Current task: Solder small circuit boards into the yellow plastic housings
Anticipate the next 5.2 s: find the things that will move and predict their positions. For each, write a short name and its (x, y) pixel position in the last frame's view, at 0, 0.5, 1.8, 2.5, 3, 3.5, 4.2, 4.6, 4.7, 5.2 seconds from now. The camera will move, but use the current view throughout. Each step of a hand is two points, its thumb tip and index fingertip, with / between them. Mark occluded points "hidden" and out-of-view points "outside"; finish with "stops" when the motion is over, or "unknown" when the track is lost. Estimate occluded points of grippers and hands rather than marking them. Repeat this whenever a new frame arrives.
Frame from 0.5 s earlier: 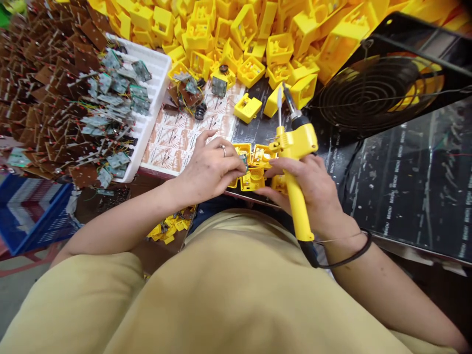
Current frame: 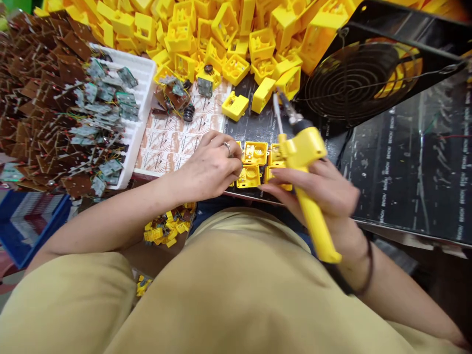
yellow soldering gun: (302, 154) (361, 160) hidden hidden (305, 214) (297, 213) (309, 217) (316, 219) (314, 219) (370, 174)
left hand: (238, 170)/(234, 176) (240, 167)/(237, 172) (236, 171)/(231, 179) (238, 173)/(232, 178) (237, 174)/(233, 178) (237, 175)/(233, 179) (240, 174)/(237, 178) (236, 174)/(232, 180) (237, 175)/(233, 181) (201, 91)/(209, 95)
right hand: (264, 186)/(270, 177) (299, 211)/(297, 184) unknown

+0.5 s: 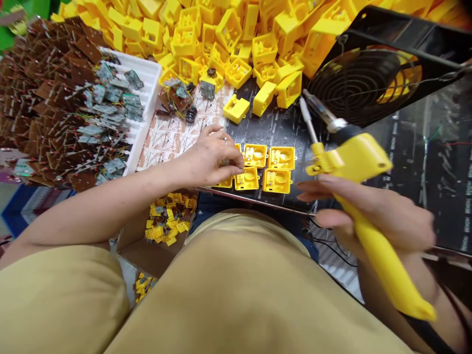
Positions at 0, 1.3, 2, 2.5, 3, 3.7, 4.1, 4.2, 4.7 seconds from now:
yellow soldering gun: (353, 165) hidden hidden (299, 216) (291, 215) (303, 220) (310, 222) (308, 222) (366, 179)
left hand: (238, 169)/(235, 173) (234, 172)/(230, 180) (237, 175)/(230, 179) (235, 175)/(231, 180) (236, 176)/(231, 180) (238, 175)/(235, 179) (234, 175)/(231, 182) (235, 176)/(232, 182) (202, 94)/(210, 97)

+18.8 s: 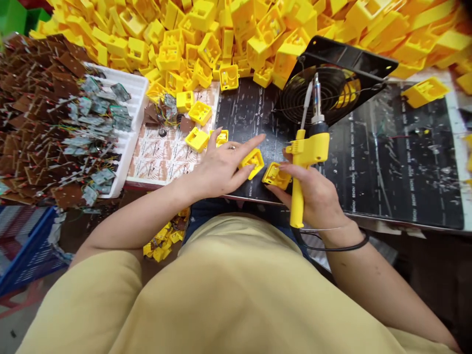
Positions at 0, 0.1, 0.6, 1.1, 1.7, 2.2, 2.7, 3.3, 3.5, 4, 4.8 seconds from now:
yellow soldering gun: (308, 150) (311, 152) (314, 161) (288, 148) (231, 103) (249, 105) (269, 109) (261, 114) (261, 117) (282, 136) (277, 135)
yellow plastic housing: (252, 162) (258, 162) (252, 165) (249, 174) (249, 174) (249, 174) (249, 174) (249, 174) (249, 174) (249, 174) (258, 170)
yellow plastic housing: hidden hidden hidden (220, 172) (225, 174) (225, 174) (225, 174) (225, 174) (225, 174) (228, 183) (243, 174)
yellow plastic housing: (220, 138) (220, 138) (220, 138) (220, 138) (220, 138) (249, 138) (262, 141) (251, 142) (250, 143) (266, 150) (271, 147)
yellow plastic housing: (197, 140) (197, 140) (197, 140) (197, 140) (197, 140) (219, 137) (239, 139) (243, 144) (244, 146) (248, 152) (253, 148)
yellow plastic housing: (200, 113) (200, 113) (200, 113) (200, 113) (200, 113) (200, 113) (200, 113) (218, 143) (220, 141) (221, 162) (229, 155)
left hand: (250, 164)/(263, 144) (259, 169)/(263, 152) (249, 175)/(257, 154) (212, 173)/(210, 152) (217, 176)/(212, 156) (219, 136)/(221, 135) (238, 139)/(241, 131) (209, 145)/(236, 145) (224, 148)/(229, 130) (216, 187)/(222, 183) (256, 191)/(256, 150)
right hand: (270, 185)/(275, 169) (275, 187)/(281, 170) (277, 193)/(284, 176) (256, 190)/(259, 167) (221, 151)/(220, 129) (244, 148)/(233, 131) (263, 149)/(255, 132) (250, 151)/(244, 134) (251, 154)/(246, 138) (263, 189)/(262, 158) (260, 187)/(258, 148)

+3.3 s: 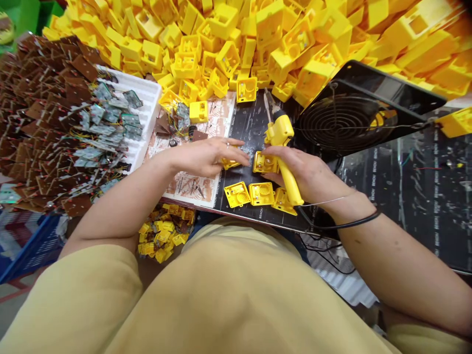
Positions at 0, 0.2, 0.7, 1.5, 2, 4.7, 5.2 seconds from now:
yellow soldering gun: (280, 135) (279, 138) (302, 165) (296, 162) (327, 180) (335, 191) (322, 188)
yellow plastic housing: (284, 202) (284, 202) (287, 201) (287, 194) (292, 196) stops
yellow plastic housing: (261, 194) (261, 194) (261, 194) (271, 193) stops
yellow plastic housing: (237, 195) (237, 195) (238, 203) (253, 192) (245, 191) stops
yellow plastic housing: (265, 162) (265, 163) (283, 178) (290, 176) (293, 174) stops
yellow plastic housing: (256, 164) (258, 167) (263, 177) (268, 170) stops
yellow plastic housing: (231, 160) (232, 157) (232, 181) (241, 173) (245, 169) stops
left hand: (221, 161)/(248, 162) (236, 165)/(242, 145) (225, 207)/(231, 201) (266, 212)/(270, 168) (197, 142)/(197, 135) (213, 183)/(214, 188) (226, 170)/(229, 171)
right hand: (264, 171)/(259, 153) (265, 175)/(260, 158) (276, 217)/(278, 185) (272, 211)/(274, 174) (303, 203)/(293, 194) (348, 197)/(358, 175) (321, 200)/(354, 171)

